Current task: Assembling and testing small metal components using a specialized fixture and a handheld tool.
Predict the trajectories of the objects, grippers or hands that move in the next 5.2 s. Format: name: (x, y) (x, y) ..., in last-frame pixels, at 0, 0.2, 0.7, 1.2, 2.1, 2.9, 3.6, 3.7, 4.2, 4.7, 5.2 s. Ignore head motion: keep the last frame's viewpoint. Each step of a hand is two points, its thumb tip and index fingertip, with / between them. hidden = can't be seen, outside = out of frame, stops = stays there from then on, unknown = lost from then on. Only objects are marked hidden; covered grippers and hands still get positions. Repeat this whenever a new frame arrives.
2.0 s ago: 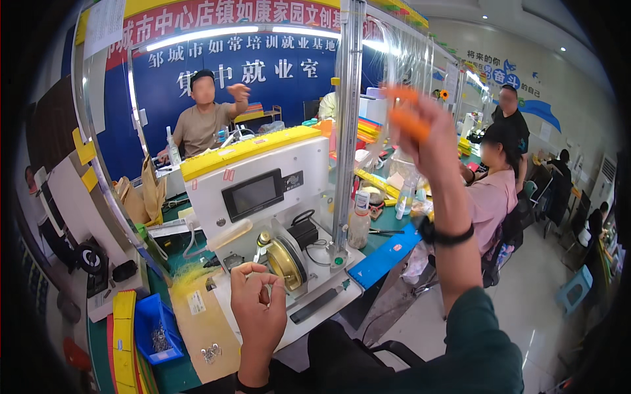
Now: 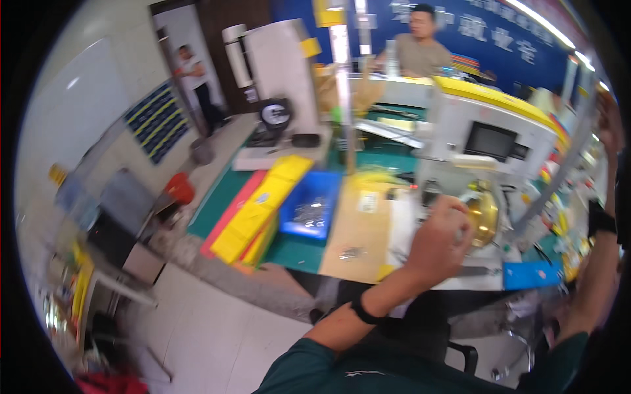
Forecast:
thin clear fishing line with hook: hidden hidden (583, 73) (585, 75) hidden (582, 169) (524, 251) (523, 249) (536, 267) (543, 287) hidden
left hand: (467, 232)/(464, 229) (457, 230)/(458, 229) (444, 233)/(445, 235) (449, 235)/(448, 236) (464, 235)/(462, 234) (496, 235)/(495, 234) (517, 251)/(515, 246) (517, 250)/(515, 245) (528, 267)/(529, 266) (541, 283)/(542, 281) (557, 305)/(571, 281)

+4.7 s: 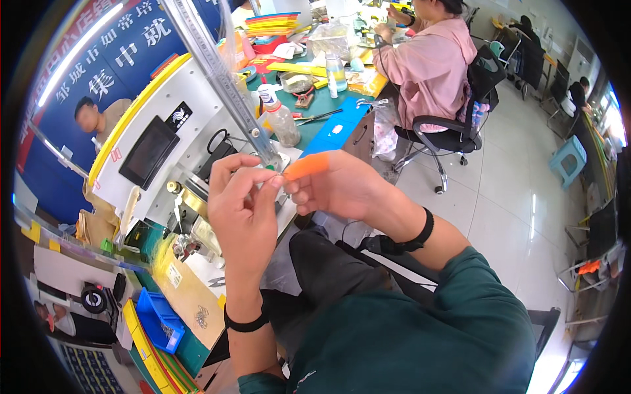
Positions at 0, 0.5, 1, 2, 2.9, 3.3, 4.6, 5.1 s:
thin clear fishing line with hook: (282, 175) (416, 70) (361, 118) (365, 117) hidden hidden hidden hidden
left hand: (272, 180)/(270, 177) (357, 135)/(343, 106) (354, 135)/(353, 110) (362, 135)/(360, 112) (279, 278)/(264, 284) (237, 304)/(226, 297) unknown
right hand: (297, 166)/(288, 177) (415, 76)/(408, 78) (366, 120)/(366, 120) (372, 121)/(367, 125) (355, 203)/(351, 184) (303, 265)/(292, 244) (281, 295)/(267, 278) (216, 305)/(211, 302)

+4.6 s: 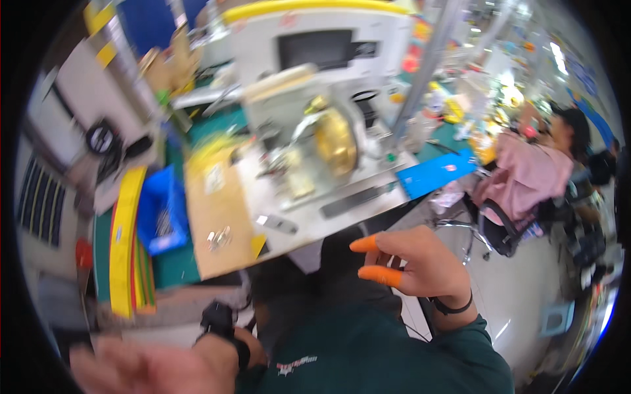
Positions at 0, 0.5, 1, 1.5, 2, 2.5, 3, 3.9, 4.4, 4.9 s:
small metal fishing hook: hidden hidden (238, 230) (237, 233) (226, 231) (234, 223) (233, 225) (236, 227) (216, 213) (304, 185)
right hand: (364, 279)/(360, 255) (244, 237)/(239, 230) (256, 236)/(246, 230) (258, 245)/(249, 240) (243, 235)/(242, 224) (240, 226)/(245, 224) (241, 223)/(246, 222) (244, 226)/(246, 224) (240, 215)/(239, 209) (309, 186)/(314, 188)

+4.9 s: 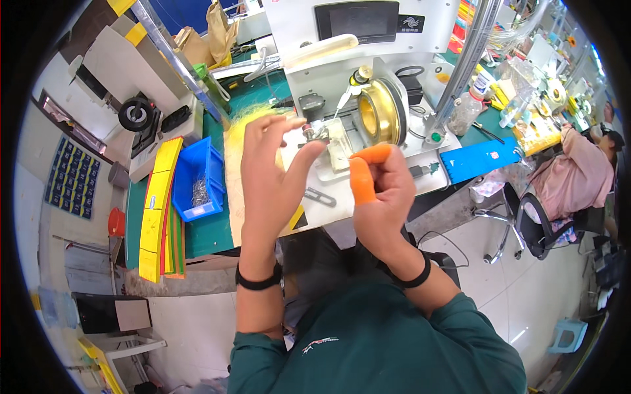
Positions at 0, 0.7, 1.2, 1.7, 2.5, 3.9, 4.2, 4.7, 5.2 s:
small metal fishing hook: (346, 159) (332, 124) (325, 126) (322, 123) (333, 128) (326, 125) stops
left hand: (319, 146)/(304, 131) (327, 122)/(324, 119) (310, 108)/(301, 106) (311, 122)/(310, 122) (322, 125)/(316, 122) (295, 136)/(306, 158) (301, 140)/(310, 159) (295, 141)/(309, 160) (299, 139)/(305, 159)
right hand: (351, 160)/(356, 162) (338, 129)/(340, 132) (334, 130)/(337, 132) (329, 127)/(333, 128) (338, 128)/(336, 126) (333, 131)/(332, 130) (333, 133)/(331, 134) (331, 128)/(331, 131) (329, 127)/(330, 129)

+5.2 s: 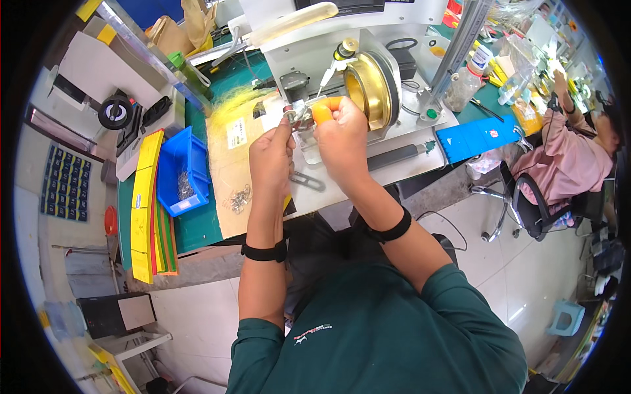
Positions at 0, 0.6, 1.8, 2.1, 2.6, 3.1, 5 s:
thin clear fishing line strand: hidden hidden hidden hidden hidden outside (351, 82)
left hand: (284, 121)/(292, 143) (289, 122)/(295, 139) (452, 166)/(448, 147) (516, 22)/(486, 0) unknown
right hand: (315, 107)/(317, 109) (325, 121)/(322, 121) outside/(529, 3) (534, 12)/(524, 16) (549, 22)/(532, 20) (576, 84)/(594, 81) (381, 81)/(372, 77)

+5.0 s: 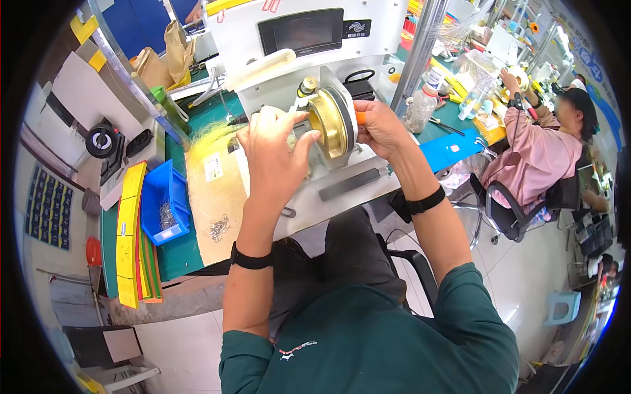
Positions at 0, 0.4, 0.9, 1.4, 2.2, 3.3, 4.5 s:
thin clear fishing line strand: (314, 116) (309, 113) (326, 144) (345, 121) (330, 136) (331, 142) (285, 134)
left hand: (312, 136)/(305, 119) (302, 118)/(298, 117) (236, 148)/(239, 146) (267, 137)/(270, 145) (244, 155)/(247, 164) (253, 153)/(257, 157) (281, 136)/(281, 134)
right hand: (341, 113)/(333, 110) (344, 117)/(336, 116) (379, 136)/(378, 137) (413, 100)/(415, 103) (421, 103)/(419, 102) (418, 123)/(418, 119) (283, 133)/(282, 133)

